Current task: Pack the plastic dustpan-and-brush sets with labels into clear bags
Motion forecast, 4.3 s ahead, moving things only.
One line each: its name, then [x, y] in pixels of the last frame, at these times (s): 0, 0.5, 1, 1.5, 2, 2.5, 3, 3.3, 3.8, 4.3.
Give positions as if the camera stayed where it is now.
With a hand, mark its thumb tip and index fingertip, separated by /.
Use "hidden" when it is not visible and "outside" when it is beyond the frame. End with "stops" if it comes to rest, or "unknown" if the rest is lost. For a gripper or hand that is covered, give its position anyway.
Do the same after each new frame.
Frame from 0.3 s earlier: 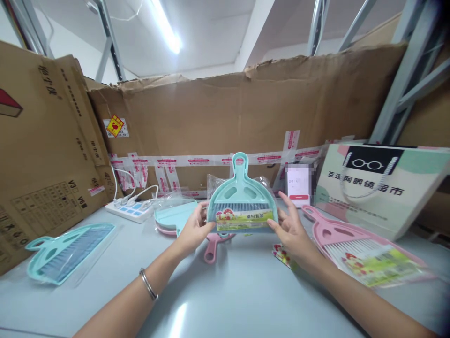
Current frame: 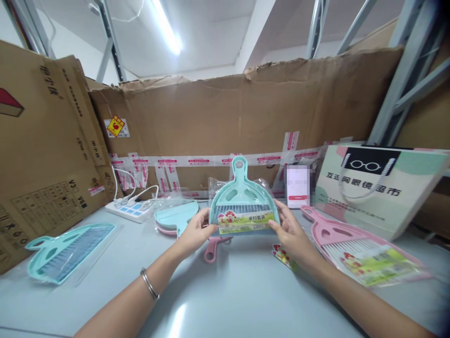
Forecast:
bagged teal dustpan-and-brush set: [243, 205] [300, 223] [353, 240] [353, 241] [358, 243] stops
teal dustpan: [175, 216] [175, 216] [175, 216] [179, 213] [178, 206] [234, 218] [243, 226] [221, 211] [215, 206] [199, 195]
teal brush with blue bristles: hidden [225, 216] [225, 216] [225, 216] [225, 216] hidden hidden hidden hidden [233, 210]
left hand: [221, 226]/[224, 214] [218, 214]/[221, 209] [209, 213]/[212, 211] [185, 225]/[188, 220] [173, 208]/[176, 211] [218, 209]/[213, 205] [219, 217]/[219, 208] [206, 207]/[203, 202] [195, 201]/[196, 200] [181, 198]/[182, 194]

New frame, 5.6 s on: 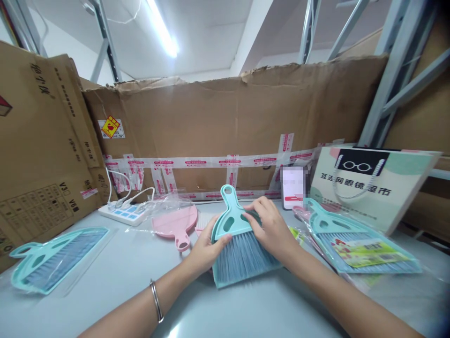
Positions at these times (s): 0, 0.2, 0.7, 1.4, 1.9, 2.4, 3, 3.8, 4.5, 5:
teal dustpan: [243, 246] [245, 246] [256, 259] [236, 233] [214, 212] [208, 211] [222, 217] [234, 218] [248, 204] [278, 209]
teal brush with blue bristles: [241, 240] [243, 239] [255, 254] [234, 229] [213, 209] [208, 208] [218, 211] [230, 212] [244, 199] [274, 203]
green and yellow label card: [255, 231] [255, 231] [255, 231] [255, 231] [258, 225] [270, 191] [235, 229] [236, 217] [254, 206] [285, 212]
clear plastic bag: hidden hidden [169, 206] [169, 206] [169, 206] [169, 206] [169, 206] [169, 206] [173, 201] [182, 208]
left hand: [232, 234]/[228, 213] [231, 233]/[230, 216] [239, 246]/[238, 226] [219, 221]/[216, 208] [200, 208]/[194, 198] [198, 207]/[191, 198] [210, 214]/[201, 202] [208, 209]/[208, 201] [153, 194]/[154, 189] [166, 188]/[163, 195]
right hand: [247, 213]/[245, 214] [246, 213]/[248, 210] [243, 218]/[246, 223] [260, 199]/[256, 201] [265, 228]/[271, 212] [270, 196]/[275, 196] [239, 217]/[246, 221] [245, 213]/[245, 211] [258, 203]/[259, 198] [282, 197]/[274, 188]

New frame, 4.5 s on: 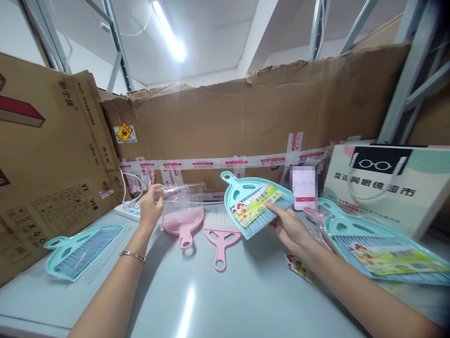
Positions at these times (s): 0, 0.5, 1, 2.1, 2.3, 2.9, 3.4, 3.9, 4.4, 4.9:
teal dustpan: [255, 204] [285, 209] [285, 223] [243, 232] [252, 218] [245, 223] [250, 238] [244, 231] [242, 220] [240, 217]
teal brush with blue bristles: [251, 199] [281, 204] [277, 221] [238, 228] [248, 213] [241, 217] [246, 229] [243, 225] [242, 216] [239, 215]
green and yellow label card: [256, 205] [298, 211] [290, 225] [251, 235] [259, 217] [249, 227] [250, 241] [243, 230] [242, 218] [239, 216]
clear plastic bag: [181, 200] [190, 206] [202, 211] [195, 213] [202, 207] [223, 225] [237, 225] [242, 225] [240, 221] [239, 220]
left hand: [163, 194]/[164, 189] [175, 188]/[172, 195] [184, 192]/[184, 199] [179, 187]/[206, 200] [178, 191]/[203, 196] [241, 234]/[237, 226] [233, 235]/[233, 229] [231, 231]/[227, 224] [230, 230]/[225, 217] [229, 228]/[226, 221]
right hand: [264, 203]/[265, 198] [289, 197]/[281, 189] [287, 210]/[283, 204] [256, 223]/[252, 220] [263, 214]/[261, 209] [257, 221]/[257, 219] [258, 228]/[255, 223] [259, 234]/[251, 224] [259, 223]/[259, 221] [257, 231]/[263, 227]

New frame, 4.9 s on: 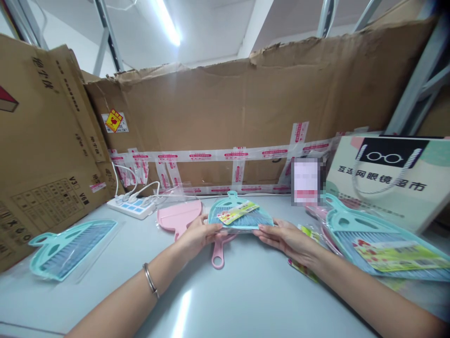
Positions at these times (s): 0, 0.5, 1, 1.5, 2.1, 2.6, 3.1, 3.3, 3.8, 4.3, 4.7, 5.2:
teal dustpan: [239, 213] [238, 215] [233, 209] [224, 200] [243, 202] [242, 195] [242, 200] [241, 202] [240, 203] [342, 200] [379, 233] [370, 234]
teal brush with blue bristles: [238, 210] [236, 212] [232, 205] [223, 197] [242, 199] [240, 190] [240, 195] [239, 197] [238, 199] [333, 194] [370, 224] [360, 225]
green and yellow label card: [238, 212] [235, 215] [233, 208] [221, 200] [240, 205] [243, 199] [243, 206] [242, 209] [241, 210] [355, 208] [396, 234] [387, 237]
clear plastic bag: [239, 218] [238, 222] [234, 218] [228, 212] [243, 204] [242, 196] [242, 200] [241, 202] [240, 203] [342, 200] [379, 233] [370, 234]
left hand: [227, 225]/[224, 217] [227, 222]/[227, 221] [225, 218]/[226, 217] [212, 213]/[215, 209] [222, 214]/[223, 202] [221, 213]/[216, 209] [219, 213]/[211, 216] [220, 212]/[212, 207] [221, 213]/[215, 208] [220, 212]/[220, 206] [209, 204]/[211, 201] [166, 192]/[170, 188]
right hand: [256, 228]/[263, 223] [253, 231]/[256, 211] [257, 241]/[259, 249] [269, 227]/[260, 220] [267, 219]/[259, 220] [268, 215]/[273, 195] [267, 215]/[269, 200] [265, 217]/[268, 203] [262, 214]/[266, 202] [377, 206]/[376, 193] [416, 233]/[419, 224] [406, 231]/[398, 217]

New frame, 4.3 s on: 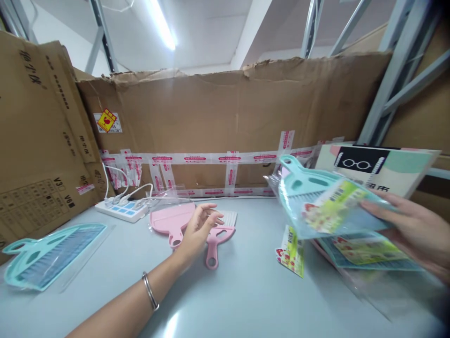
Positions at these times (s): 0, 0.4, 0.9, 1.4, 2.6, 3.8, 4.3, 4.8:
teal dustpan: [323, 201] [355, 231] [348, 232] [358, 234] stops
teal brush with blue bristles: [316, 195] [347, 223] [340, 224] [348, 225] stops
green and yellow label card: [333, 207] [366, 230] [358, 233] [369, 236] stops
clear plastic bag: [323, 201] [355, 231] [348, 232] [358, 234] stops
pink dustpan: [171, 220] [171, 220] [171, 220] [177, 217] [238, 245] [229, 239] [238, 246] [254, 259]
pink brush with white bristles: [219, 230] [219, 230] [219, 230] [219, 230] hidden [232, 231] [236, 238] [250, 250]
clear plastic bag: [168, 200] [168, 200] [169, 198] [168, 218] stops
left hand: [216, 213]/[215, 207] [205, 206]/[207, 203] [161, 194]/[165, 190] [183, 233]/[180, 237] [213, 218]/[217, 221] [212, 209]/[223, 204] [224, 219]/[225, 220] [232, 228]/[237, 225]
right hand: [352, 206]/[351, 195] [383, 230]/[385, 222] [376, 229]/[370, 217] [349, 203]/[341, 194] [256, 219]/[245, 216] [247, 217]/[241, 209] [241, 216]/[242, 207] [242, 214]/[234, 214]

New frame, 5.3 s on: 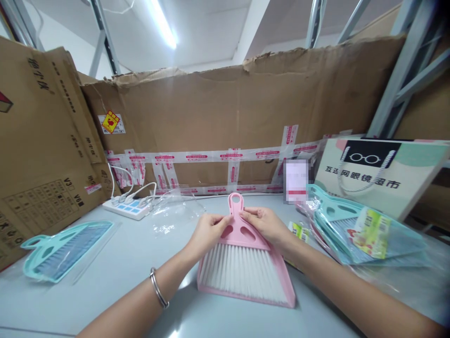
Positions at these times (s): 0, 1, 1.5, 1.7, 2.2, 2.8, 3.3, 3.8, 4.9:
pink dustpan: [244, 262] [232, 234] [225, 225] [233, 229] [233, 229] [232, 219] [239, 211] [254, 200] [229, 233]
pink brush with white bristles: [242, 251] [230, 228] [225, 220] [230, 222] [231, 222] [229, 212] [235, 205] [250, 193] [228, 229]
green and yellow label card: [298, 234] [295, 252] [276, 232] [245, 238] [238, 235] [237, 222] [244, 212] [260, 200] [235, 227]
clear plastic bag: [172, 215] [172, 215] [172, 215] [172, 215] [172, 215] [172, 215] [172, 215] [184, 219] [212, 207]
left hand: [235, 216]/[231, 235] [220, 212]/[223, 214] [217, 209]/[219, 210] [224, 215]/[224, 211] [224, 215]/[224, 211] [224, 219]/[218, 205] [214, 207]/[210, 201] [201, 219]/[190, 224] [222, 221]/[223, 226]
right hand: [236, 213]/[231, 216] [299, 248]/[286, 234] [265, 229]/[271, 228] [241, 237]/[249, 237] [239, 233]/[241, 239] [250, 203]/[273, 186] [245, 213]/[246, 205] [258, 203]/[259, 193] [234, 225]/[233, 219]

